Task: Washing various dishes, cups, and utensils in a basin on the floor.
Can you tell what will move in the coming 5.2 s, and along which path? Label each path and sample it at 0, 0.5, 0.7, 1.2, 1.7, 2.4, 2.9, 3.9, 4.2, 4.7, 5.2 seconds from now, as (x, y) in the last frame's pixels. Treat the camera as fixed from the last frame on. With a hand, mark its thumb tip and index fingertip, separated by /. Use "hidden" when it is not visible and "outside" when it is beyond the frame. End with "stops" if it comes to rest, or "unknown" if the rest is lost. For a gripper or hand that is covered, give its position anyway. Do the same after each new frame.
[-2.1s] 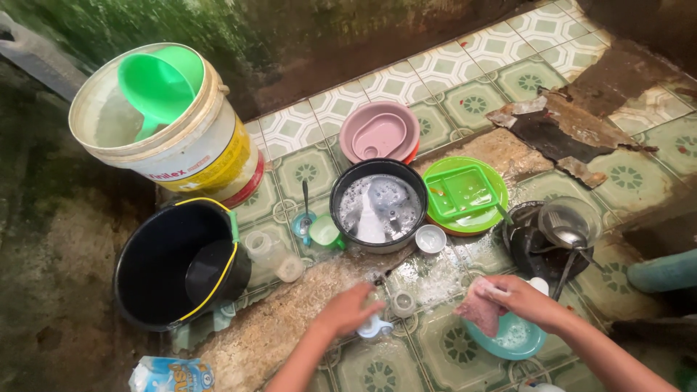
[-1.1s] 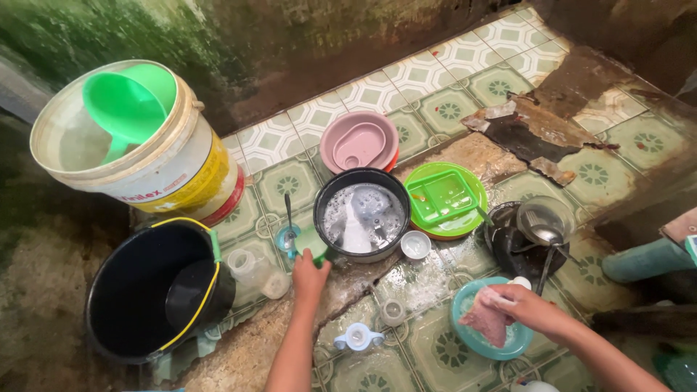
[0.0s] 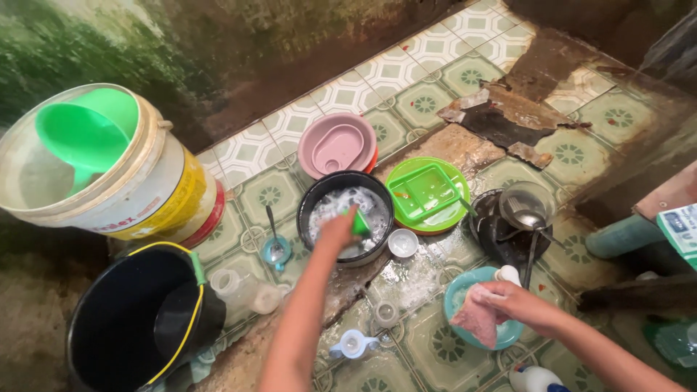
green plastic mug: (359, 224) (364, 241) (369, 247) (378, 231) (445, 266) (474, 263) (478, 248) (473, 254) (458, 232) (442, 229) (441, 244)
pink dish sponge: (477, 317) (480, 316) (493, 311) (500, 319) (458, 248) (484, 234) (512, 237) (500, 240) (473, 256) hidden hidden
left hand: (359, 236)/(355, 207) (369, 232)/(350, 231) (368, 232)/(361, 238) (374, 232)/(365, 229) (421, 240)/(422, 247) (468, 247)/(460, 245) (454, 230)/(453, 230) (458, 262)/(462, 216) (435, 226)/(454, 223) (433, 212)/(434, 203) (430, 224)/(431, 216)
right hand: (476, 295)/(467, 304) (479, 294)/(472, 305) (495, 300)/(490, 301) (500, 324)/(496, 317) (474, 247)/(471, 239) (482, 222)/(473, 222) (511, 215)/(490, 221) (496, 218)/(483, 224) (463, 259)/(465, 254) (449, 269)/(442, 252) (443, 282)/(429, 263)

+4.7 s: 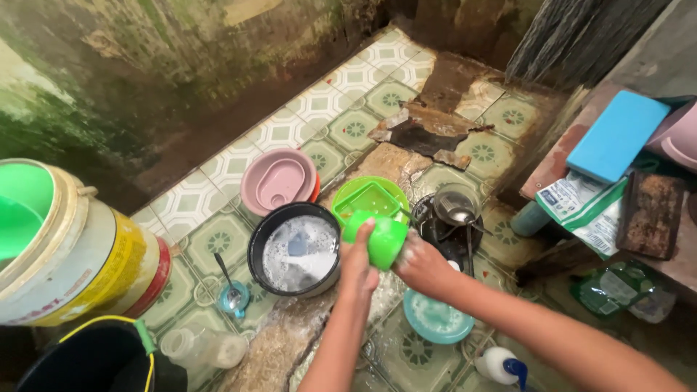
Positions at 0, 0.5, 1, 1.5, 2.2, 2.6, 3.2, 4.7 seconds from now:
green plastic mug: (378, 238) (380, 253) (385, 243) (377, 247) (344, 242) (377, 264) (356, 257) (389, 277)
pink dish sponge: hidden hidden hidden hidden (400, 263) (381, 242) (374, 254) (415, 272)
left hand: (367, 224)/(368, 216) (367, 236)/(368, 229) (371, 226)/(381, 217) (361, 231)/(370, 217) (337, 232)/(328, 216) (372, 247)/(365, 233) (350, 245)/(353, 238) (394, 278)/(386, 260)
right hand: (395, 274)/(385, 260) (391, 288)/(376, 273) (389, 279)/(376, 263) (388, 273)/(377, 256) (417, 258)/(400, 231) (383, 252)/(367, 227) (373, 274)/(368, 234) (415, 249)/(400, 242)

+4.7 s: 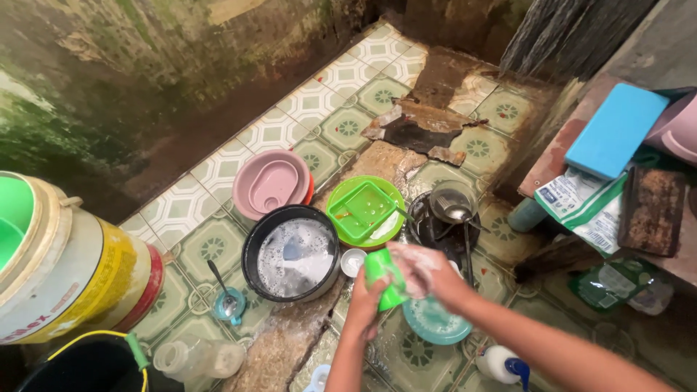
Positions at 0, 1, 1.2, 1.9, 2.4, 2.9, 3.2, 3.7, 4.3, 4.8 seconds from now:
green plastic mug: (384, 278) (384, 275) (367, 276) (382, 280) (398, 237) (386, 286) (381, 271) (371, 269) (375, 275) (408, 285)
pink dish sponge: (411, 272) (391, 251) (379, 273) (377, 256) (376, 258) (374, 260) (379, 261) (386, 263) (412, 242) hidden
left hand: (389, 279)/(381, 260) (386, 273)/(366, 242) (370, 254)/(348, 236) (362, 247)/(354, 227) (375, 265)/(350, 236) (353, 257)/(356, 243) (412, 277)/(334, 240) (411, 282)/(335, 238) (349, 265)/(346, 240) (380, 275)/(373, 245)
right hand: (410, 249)/(394, 242) (395, 269)/(382, 242) (390, 299)/(379, 267) (390, 269)/(374, 247) (410, 238)/(396, 214) (404, 293)/(361, 259) (394, 266)/(377, 251) (394, 287)/(383, 276) (428, 252)/(411, 249) (407, 289)/(395, 273)

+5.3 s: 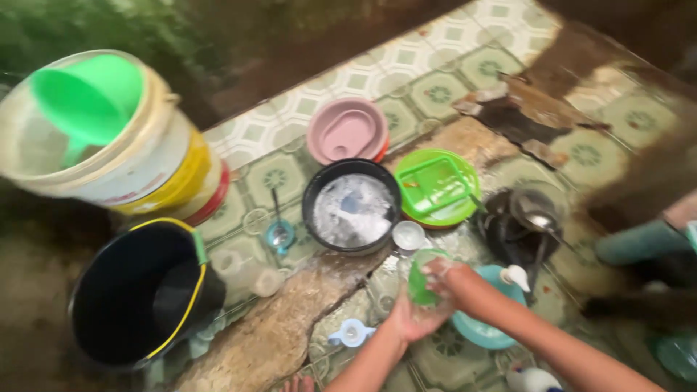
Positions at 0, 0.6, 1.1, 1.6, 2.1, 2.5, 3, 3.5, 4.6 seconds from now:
green plastic mug: (427, 279) (419, 282) (438, 295) stops
pink dish sponge: hidden (424, 289) (461, 295) (508, 259) (511, 241) (518, 239) (529, 249) (523, 231) (484, 279)
small white and pink cup: (408, 235) (408, 235) (417, 234) (447, 234) (500, 249) (501, 236) (511, 250) (490, 249) (505, 251)
left hand: (415, 274)/(437, 283) (306, 228)/(304, 228) (409, 252)/(412, 248) (442, 236)/(447, 235) (492, 246)/(501, 242) (497, 257)/(505, 253) (488, 273)/(497, 269) (493, 270)/(476, 211) (498, 265)/(503, 215)
right hand: (429, 287)/(425, 275) (416, 295)/(417, 285) (464, 289)/(467, 284) (520, 257)/(512, 249) (520, 244)/(510, 225) (526, 237)/(514, 217) (524, 239)/(512, 228) (520, 243)/(513, 234) (489, 303)/(473, 265)

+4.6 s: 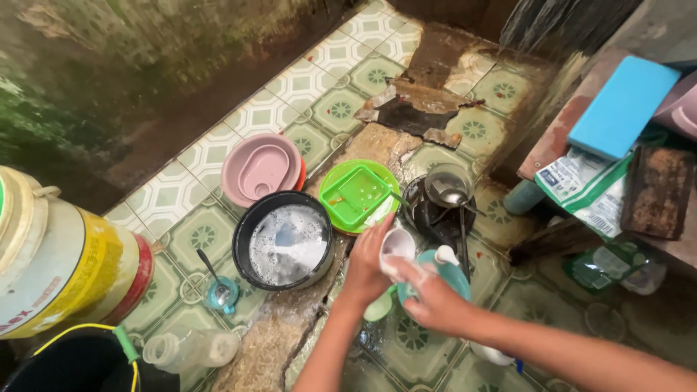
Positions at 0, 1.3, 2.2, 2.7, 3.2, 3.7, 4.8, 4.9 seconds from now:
pink dish sponge: (403, 272) (426, 289) (419, 294) (279, 258) (275, 269) (276, 264) (268, 264) (263, 270)
small white and pink cup: (399, 248) (364, 303) stops
metal spoon: (212, 271) (212, 271) (246, 261) (274, 253) (286, 291) (290, 292) (289, 292) (281, 293)
left hand: (406, 257)/(392, 211) (320, 311)/(320, 302) (190, 265)/(190, 265) (273, 318)/(272, 306) (276, 322)/(282, 316) (278, 322)/(285, 323) (270, 316)/(286, 324) (270, 321)/(282, 322)
right hand: (415, 292)/(389, 262) (444, 297)/(426, 288) (422, 283)/(407, 268) (286, 260)/(282, 235) (270, 254)/(264, 252) (270, 248)/(261, 239) (266, 249)/(261, 232) (260, 261)/(257, 234)

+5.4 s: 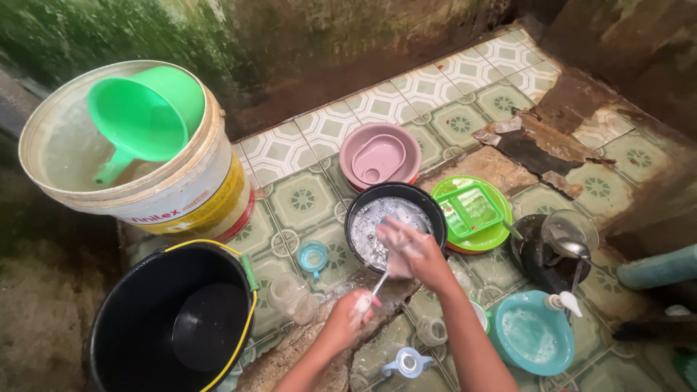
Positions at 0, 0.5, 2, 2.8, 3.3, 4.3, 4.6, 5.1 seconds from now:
pink dish sponge: (399, 253) (376, 253) (494, 254) (489, 270) (474, 274) (516, 306) (415, 273) (396, 277)
metal spoon: (380, 282) (369, 280) (428, 309) (452, 331) stops
teal bottle collar with handles: (313, 257) (313, 257) (313, 257) (313, 257) (321, 259) (410, 283) (408, 297) hidden
left hand: (370, 303)/(377, 309) (362, 295)/(374, 292) (408, 311)/(413, 310) (434, 309)/(431, 298) (329, 270)/(331, 267) (392, 287)/(395, 281) (402, 298)/(407, 289) (388, 302)/(391, 290)
right hand: (394, 241)/(387, 217) (383, 240)/(372, 232) (491, 244)/(484, 232) (491, 257)/(483, 247) (480, 261)/(472, 246) (520, 308)/(516, 296) (416, 286)/(406, 269) (404, 279)/(394, 263)

